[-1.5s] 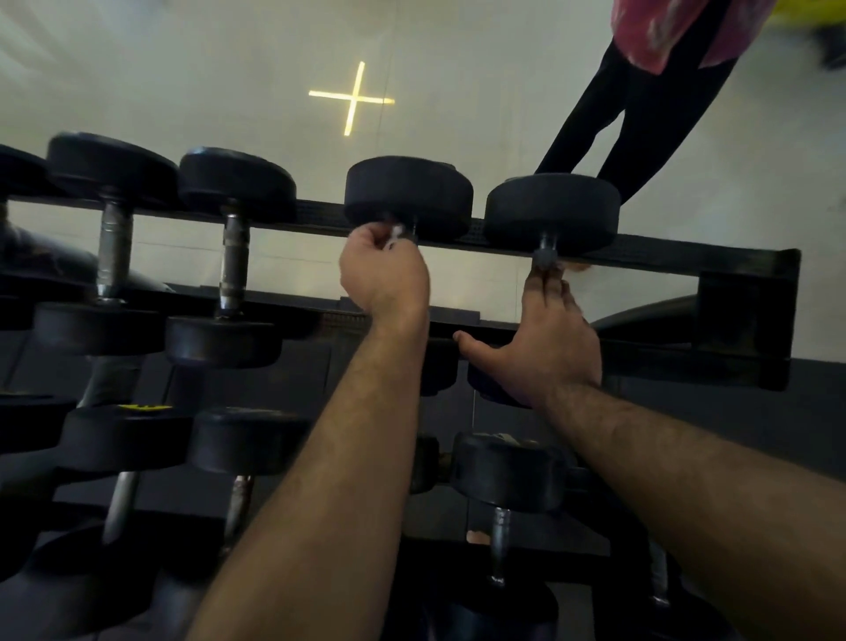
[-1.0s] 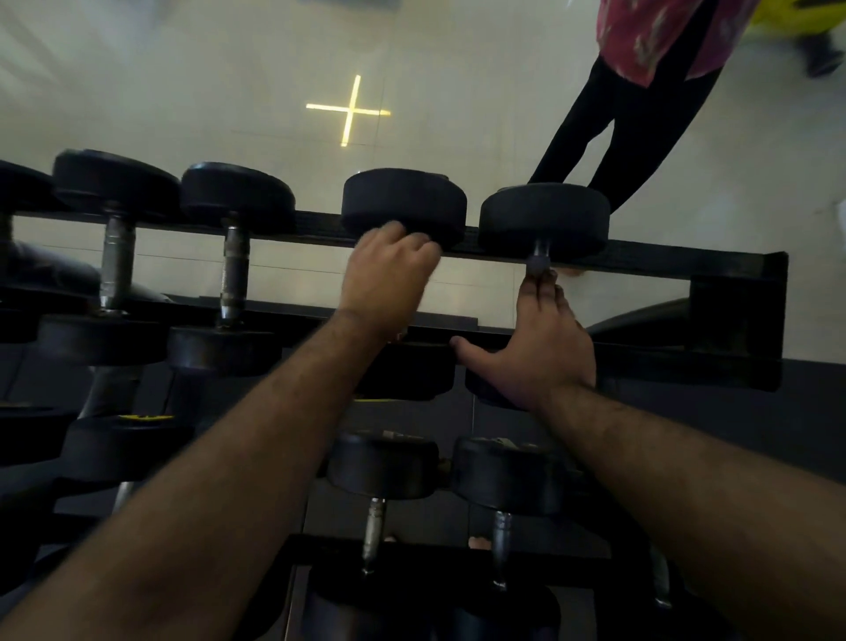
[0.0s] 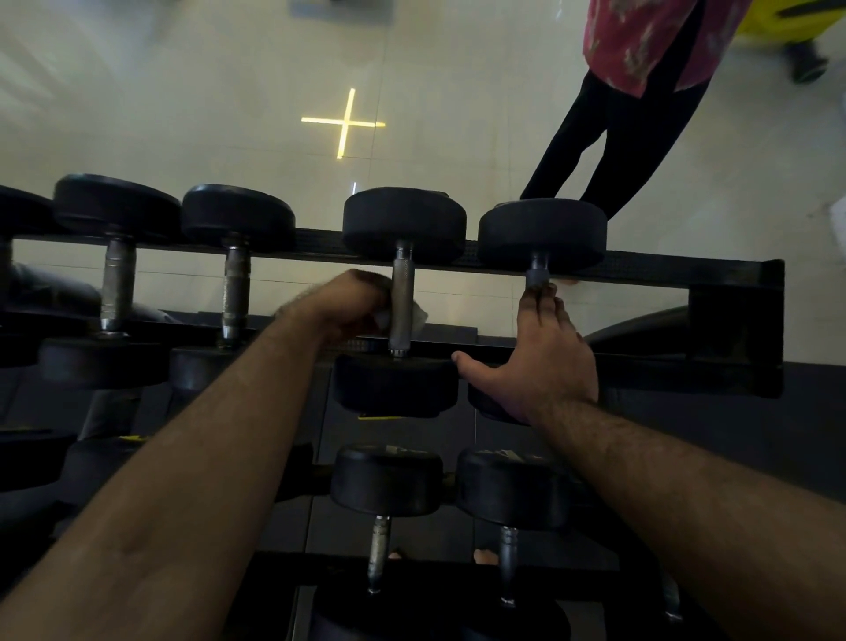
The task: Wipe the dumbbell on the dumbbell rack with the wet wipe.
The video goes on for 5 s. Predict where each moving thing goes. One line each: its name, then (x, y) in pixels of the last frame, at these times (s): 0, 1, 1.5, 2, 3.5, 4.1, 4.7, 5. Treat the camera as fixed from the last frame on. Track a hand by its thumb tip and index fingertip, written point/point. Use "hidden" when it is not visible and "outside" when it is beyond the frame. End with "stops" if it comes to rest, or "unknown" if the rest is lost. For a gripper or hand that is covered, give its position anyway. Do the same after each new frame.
white wet wipe: (410, 317) (358, 325) (507, 286) (580, 307) (570, 288) (544, 316) (517, 344) (519, 352)
left hand: (392, 307)/(406, 312) (337, 318)/(361, 318) (500, 283)/(502, 263) (578, 316)/(570, 298) (553, 295)/(563, 289) (566, 345)/(568, 348) (511, 329)/(519, 330) (519, 355)/(520, 345)
right hand: (450, 350)/(537, 280) (452, 347)/(537, 281) (536, 315)/(548, 277) (622, 357)/(672, 268) (614, 358)/(665, 272) stops

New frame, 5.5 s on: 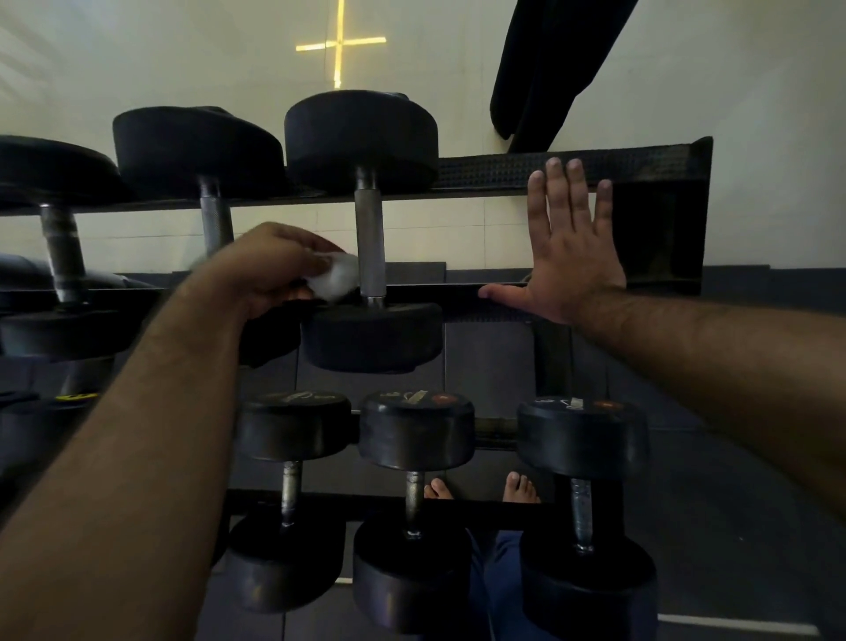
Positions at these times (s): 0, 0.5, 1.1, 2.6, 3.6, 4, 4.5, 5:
white wet wipe: (336, 275) (343, 234) (351, 278) (351, 285) outside outside outside outside
left hand: (325, 270)/(341, 264) (336, 234)/(355, 220) (341, 265)/(364, 261) (344, 285)/(368, 289) outside unknown
right hand: (479, 286)/(544, 175) (478, 285)/(543, 174) (478, 286)/(542, 176) (481, 287)/(542, 172) outside outside outside outside

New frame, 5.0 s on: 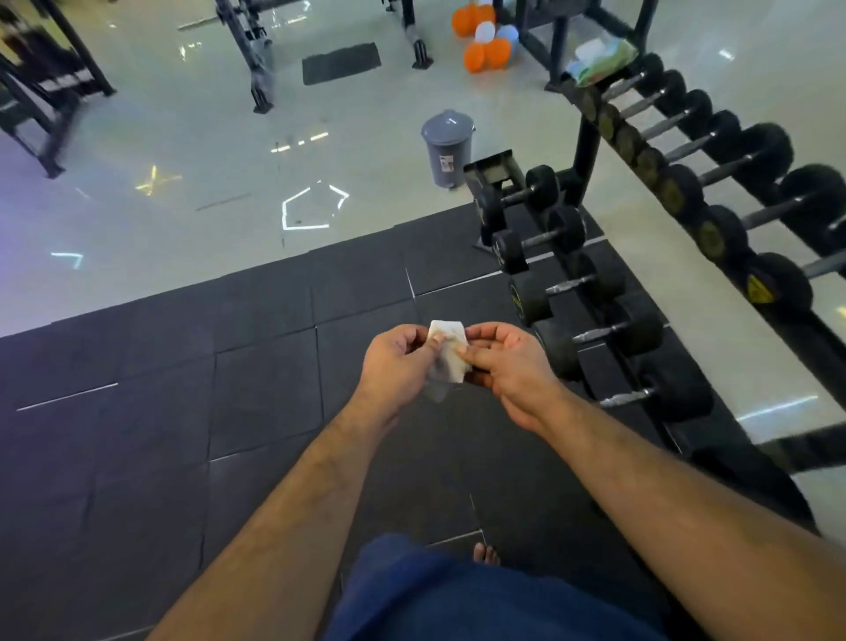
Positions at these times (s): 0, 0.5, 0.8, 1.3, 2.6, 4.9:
white wet wipe: (447, 352) (408, 165) (421, 125) (461, 115) (523, 174) (509, 185)
left hand: (438, 338)/(441, 350) (402, 151)/(402, 160) (420, 115)/(421, 120) (464, 107)/(464, 111) (527, 168)/(525, 170) (514, 178)/(513, 182)
right hand: (459, 349)/(465, 339) (431, 176)/(436, 174) (457, 160)/(460, 159) (486, 178)/(496, 189) (507, 201)/(540, 219) (514, 203)/(546, 219)

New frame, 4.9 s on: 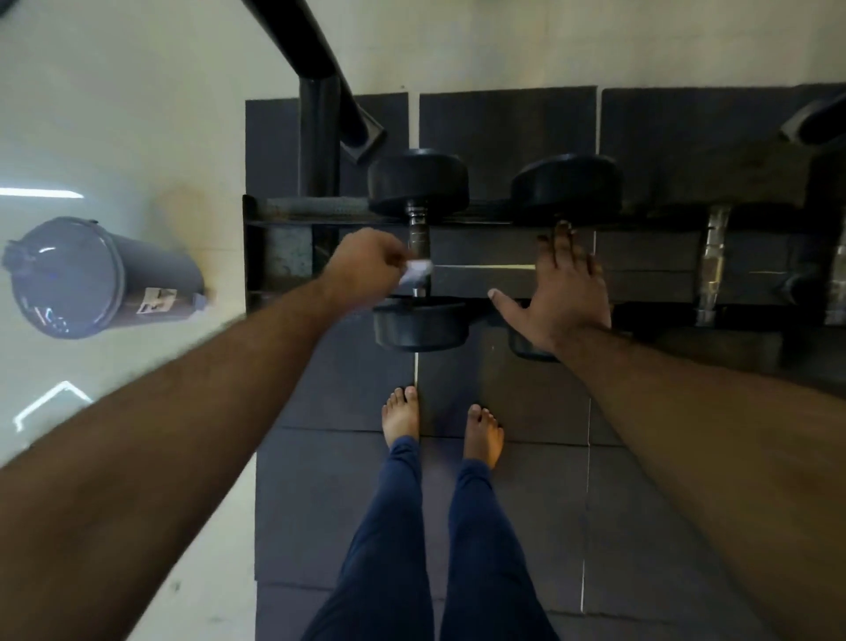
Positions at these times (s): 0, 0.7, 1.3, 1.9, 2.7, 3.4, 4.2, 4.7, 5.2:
white wet wipe: (415, 272) (405, 218) (423, 214) (407, 229) (390, 247) (406, 241) (388, 263) (437, 217) (423, 252)
left hand: (403, 255)/(406, 259) (400, 219)/(398, 217) (420, 225)/(422, 211) (421, 283)/(430, 281) (388, 246)/(389, 236) (415, 234)/(426, 218) (375, 262)/(393, 260) (405, 236)/(429, 219) (416, 254)/(424, 244)

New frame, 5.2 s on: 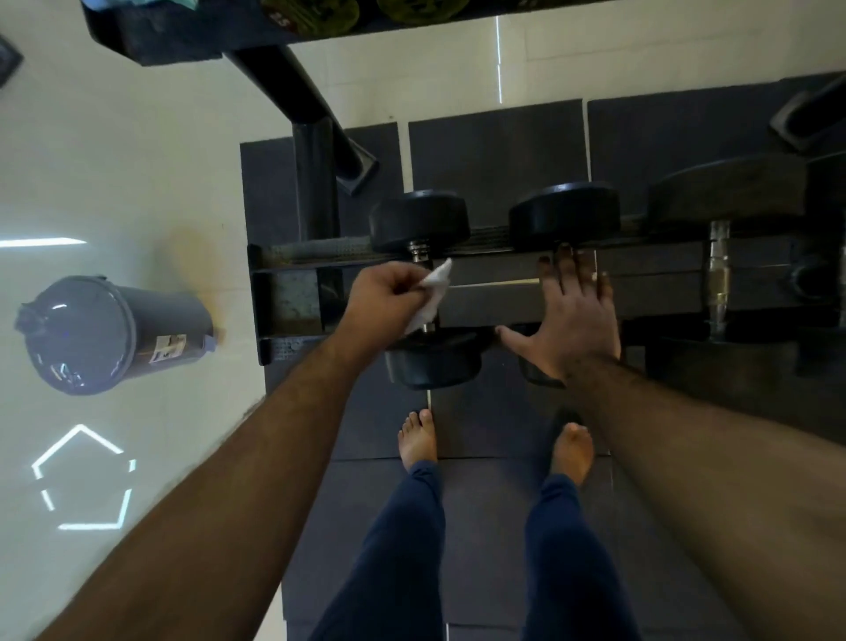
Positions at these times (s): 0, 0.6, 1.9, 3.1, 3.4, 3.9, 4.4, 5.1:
white wet wipe: (431, 292) (574, 307) (563, 255) hidden hidden (612, 330) (609, 332) (559, 305)
left hand: (424, 295)/(432, 284) (572, 327)/(571, 289) (558, 260)/(560, 267) (588, 288)/(580, 294) (580, 284)/(575, 288) (599, 323)/(621, 327) (577, 327)/(605, 328) (551, 309)/(562, 298)
right hand: (496, 324)/(553, 249) (687, 315)/(732, 246) (665, 327)/(717, 250) (655, 332)/(717, 248) (658, 327)/(717, 248) (657, 329)/(713, 251) stops

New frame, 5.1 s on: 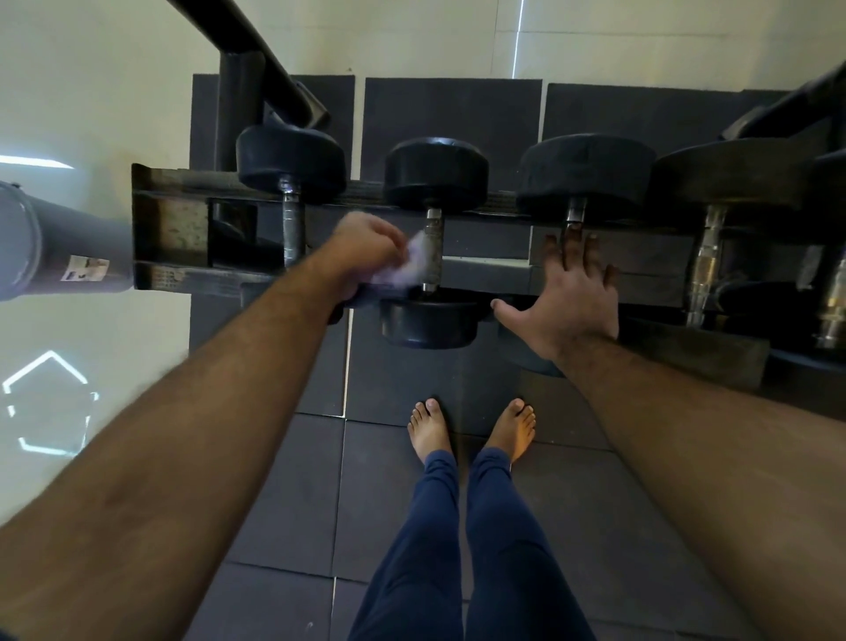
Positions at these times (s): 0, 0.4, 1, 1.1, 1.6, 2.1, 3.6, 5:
white wet wipe: (407, 262) (410, 279) (406, 242) (435, 251) (435, 209) (436, 217) (569, 246) hidden
left hand: (398, 265)/(411, 255) (402, 283)/(412, 282) (410, 249)/(420, 240) (402, 334)/(404, 322) (422, 241)/(436, 229) (421, 218)/(417, 224) (562, 214)/(556, 234) (586, 258)/(586, 260)
right hand: (490, 300)/(557, 231) (490, 300)/(557, 231) (492, 300)/(557, 230) (492, 299)/(557, 229) (493, 297)/(558, 229) (491, 298)/(557, 230) (666, 301)/(738, 236) (656, 302)/(738, 232)

